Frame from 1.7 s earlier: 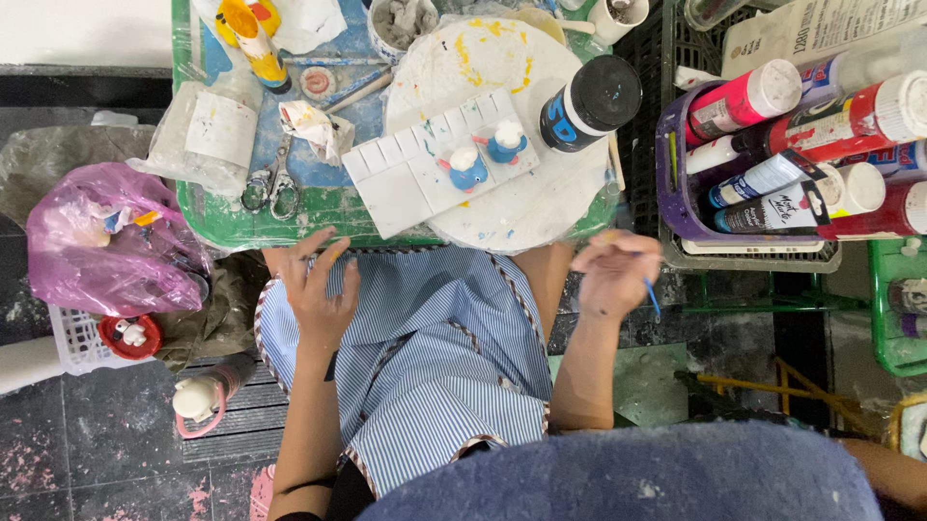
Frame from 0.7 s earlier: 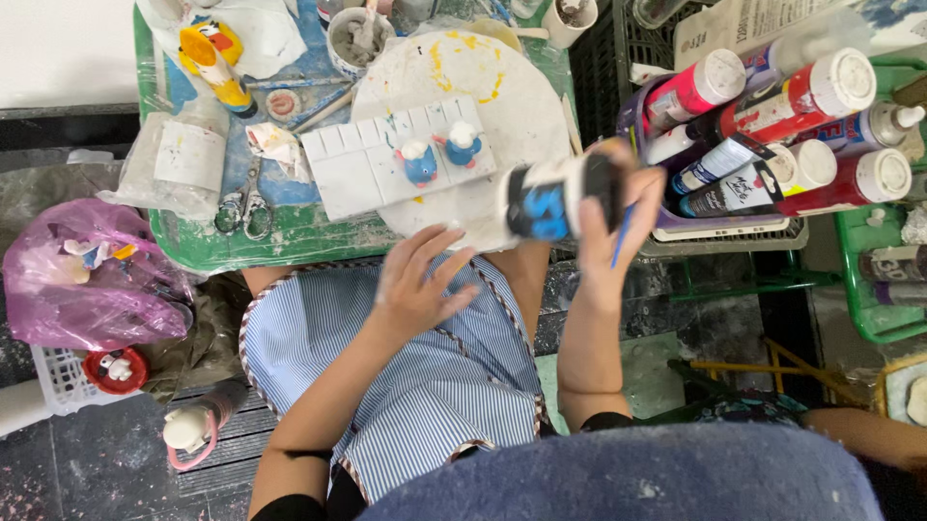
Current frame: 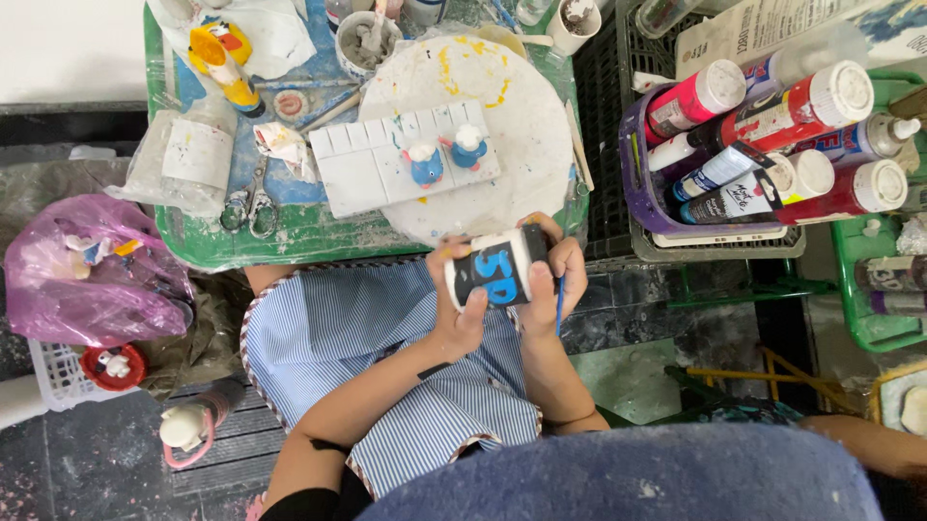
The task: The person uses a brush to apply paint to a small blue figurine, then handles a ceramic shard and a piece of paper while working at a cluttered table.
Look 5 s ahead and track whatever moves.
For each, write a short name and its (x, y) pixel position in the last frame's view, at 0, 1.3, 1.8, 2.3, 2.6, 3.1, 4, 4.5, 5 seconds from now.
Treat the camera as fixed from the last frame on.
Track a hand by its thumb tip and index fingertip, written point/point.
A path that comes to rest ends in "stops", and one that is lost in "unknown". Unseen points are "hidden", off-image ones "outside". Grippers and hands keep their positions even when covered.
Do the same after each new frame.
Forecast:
black-lidded paint jar with blue lettering: (497, 269) (500, 271) (549, 259) (655, 158) (694, 8) (712, 39) (701, 34) stops
thin blue paintbrush: (561, 301) (564, 286) (620, 229) (753, 161) (794, 189) (752, 207) (729, 212) (487, 211) (458, 218)
left hand: (485, 288)/(460, 245) (503, 308)/(471, 257) (535, 300)/(540, 217) (647, 210)/(638, 120) (703, 59)/outside (713, 75)/(716, 7) (703, 106)/(708, 62) (271, 258)/(268, 243) (286, 256)/(282, 241)
right hand: (537, 264)/(550, 266) (537, 258)/(554, 251) (577, 255)/(602, 252) (702, 174)/(722, 186) (830, 212)/(798, 192) (772, 219)/(755, 215) (726, 214)/(731, 211) (500, 225)/(505, 219) (473, 235)/(479, 226)

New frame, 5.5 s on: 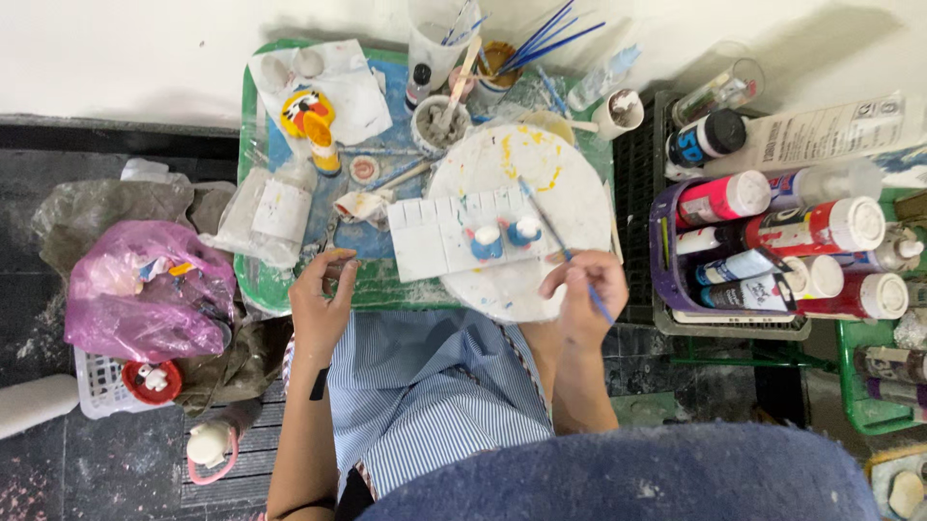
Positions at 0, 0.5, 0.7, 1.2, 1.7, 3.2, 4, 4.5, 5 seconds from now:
thin blue paintbrush: (565, 252) (621, 184) (608, 159) (563, 65) (593, 91) (421, 271) (418, 276) (420, 279) (437, 282)
crumpled paint-stained tissue: (364, 207) (364, 207) (364, 207) (364, 207) (371, 207) (378, 252) (379, 250) (371, 248) (332, 229)
left hand: (351, 263)/(350, 251) (353, 225)/(347, 214) (357, 225)/(351, 212) (364, 227)/(355, 209) (389, 226)/(367, 197) (360, 269)/(370, 251) (365, 249)/(368, 243) (356, 245)/(360, 240) (314, 242)/(318, 227)
right hand: (574, 269)/(576, 260) (627, 179)/(626, 174) (611, 160)/(612, 155) (574, 59)/(568, 63) (613, 82)/(605, 86) (449, 277)/(451, 274) (439, 291)/(446, 285) (434, 290)/(440, 287) (456, 295)/(459, 289)

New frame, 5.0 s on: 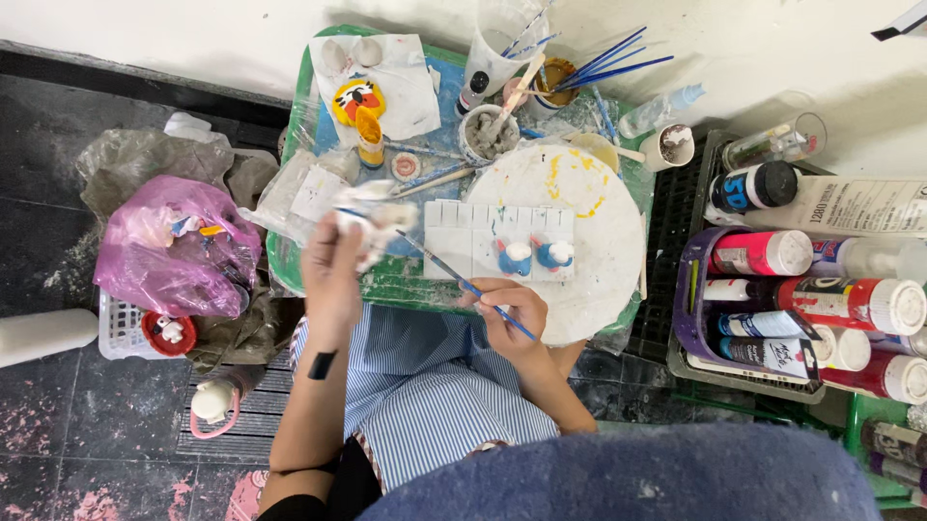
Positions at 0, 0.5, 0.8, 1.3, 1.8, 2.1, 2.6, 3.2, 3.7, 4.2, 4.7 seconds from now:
thin blue paintbrush: (466, 285) (455, 284) (460, 272) (443, 281) (458, 297) (455, 296) (518, 270) (621, 92) (595, 65) (592, 72) (586, 102)
crumpled paint-stained tissue: (371, 217) (409, 238) (412, 231) (406, 241) (399, 244) (398, 244) (342, 190) (399, 215) (393, 242) (395, 265) (285, 295)
left hand: (352, 226)/(357, 212) (393, 246)/(394, 225) (380, 243)/(392, 220) (388, 243)/(400, 226) (392, 242)/(403, 229) (388, 237)/(396, 227) (326, 223)/(336, 190) (377, 212)/(378, 202) (354, 222)/(351, 207) (379, 244)/(376, 231) (223, 305)/(218, 291)
right hand: (483, 300)/(487, 296) (469, 301)/(474, 299) (474, 293)/(479, 293) (467, 302)/(474, 305) (459, 305)/(465, 306) (460, 303)/(464, 305) (532, 290)/(539, 289) (623, 87)/(629, 93) (572, 61)/(580, 65) (598, 60)/(640, 34) (607, 254)/(626, 231)

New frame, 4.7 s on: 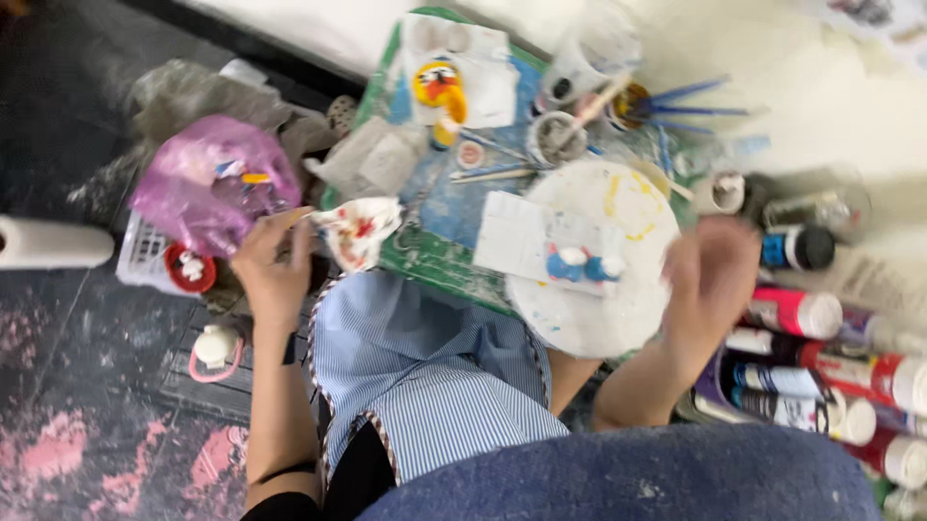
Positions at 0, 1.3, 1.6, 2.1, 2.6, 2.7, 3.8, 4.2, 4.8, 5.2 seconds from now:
crumpled paint-stained tissue: (356, 230) hidden hidden hidden hidden hidden hidden hidden (308, 171) (308, 171)
folded white tissue sheet: hidden hidden hidden hidden outside outside outside outside (619, 268) (475, 267)
left hand: (302, 223)/(301, 209) (259, 182)/(225, 143) (430, 160)/(423, 100) (855, 315)/(910, 284) outside outside outside outside (588, 257)/(601, 211) (460, 271)/(458, 259)
right hand: (685, 251)/(708, 232) (254, 247)/(249, 185) (443, 255)/(463, 175) outside outside outside unknown

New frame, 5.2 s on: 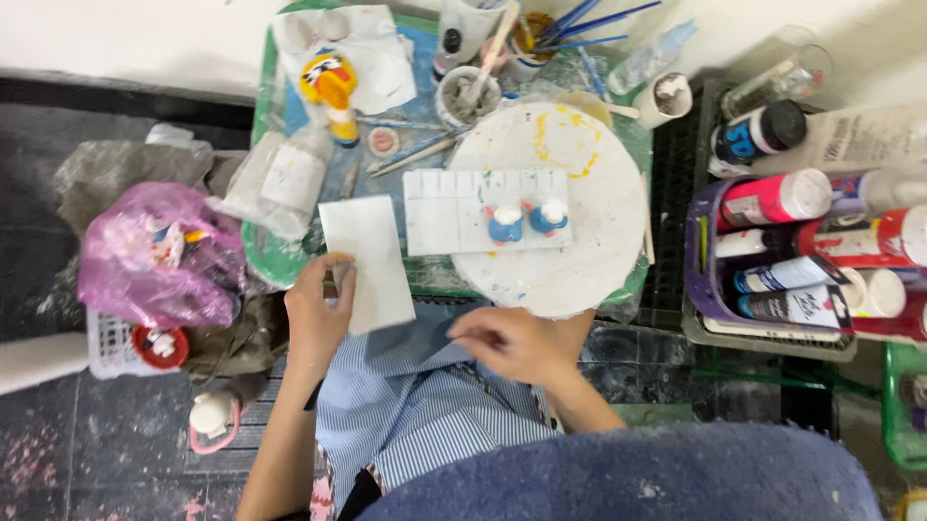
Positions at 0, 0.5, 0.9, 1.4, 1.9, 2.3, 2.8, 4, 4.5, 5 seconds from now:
thin blue paintbrush: (582, 42) (595, 55) (577, 26) (595, 9) hidden hidden hidden hidden hidden hidden
folded white tissue sheet: (368, 263) (398, 210) (390, 198) (393, 194) (394, 195) (392, 190) (391, 189) (390, 198) (374, 197) (414, 325)
blue and yellow brush with white end: (530, 15) (530, 15) (530, 15) (530, 15) outside outside outside (644, 92) (567, 257) (444, 313)
left hand: (352, 272)/(346, 261) (391, 220)/(387, 199) (395, 224)/(386, 204) (396, 221)/(384, 200) (397, 219)/(387, 200) (404, 216)/(387, 197) (404, 216)/(388, 197) (390, 195)/(350, 154) (353, 189)/(338, 178) (384, 322)/(395, 294)
right hand: (461, 343)/(457, 332) (608, 59)/(621, 46) (584, 3)/(576, 21) outside/(585, 2) (527, 11)/(535, 3) outside outside (644, 102)/(659, 103) (585, 260)/(584, 244) (460, 318)/(470, 308)

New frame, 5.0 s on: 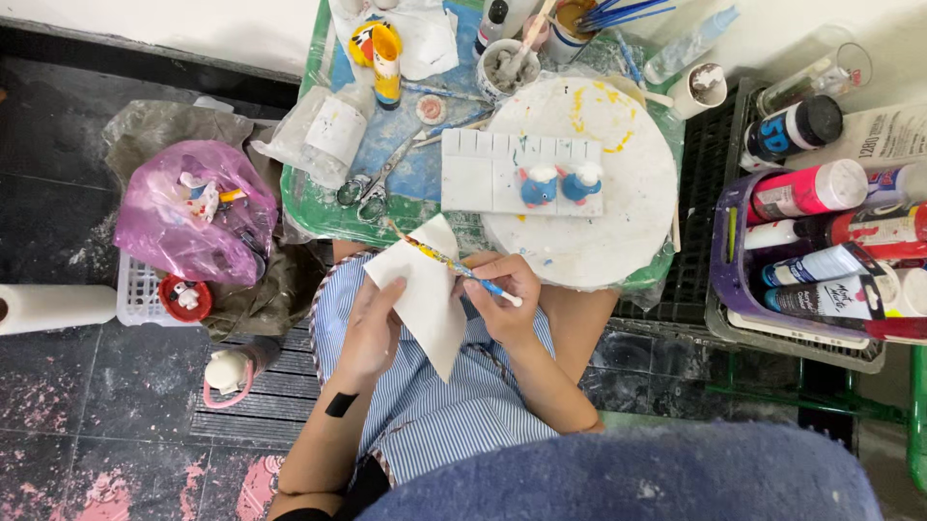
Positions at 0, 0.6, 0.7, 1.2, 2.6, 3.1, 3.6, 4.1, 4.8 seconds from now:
folded white tissue sheet: (424, 289) (430, 298) (430, 298) (432, 299) (446, 286) (437, 284) (445, 281) (442, 288) (441, 291)
blue and yellow brush with white end: (458, 266) (454, 289) (455, 290) (464, 285) (467, 285) (471, 281) (464, 288) (471, 285) (477, 286)
left hand: (395, 283)/(407, 259) (433, 278)/(438, 269) (439, 281)/(441, 272) (434, 292)/(438, 268) (443, 282)/(450, 272) (425, 272)/(433, 249) (437, 269)/(437, 264) (435, 273)/(436, 260) (438, 278)/(436, 263)
right hand: (470, 282)/(481, 272) (459, 300)/(472, 300) (459, 303)/(473, 303) (477, 301)/(487, 297) (493, 297)/(491, 297) (482, 297)/(494, 292) (471, 300)/(484, 306) (482, 298)/(496, 297) (494, 299)/(502, 296)

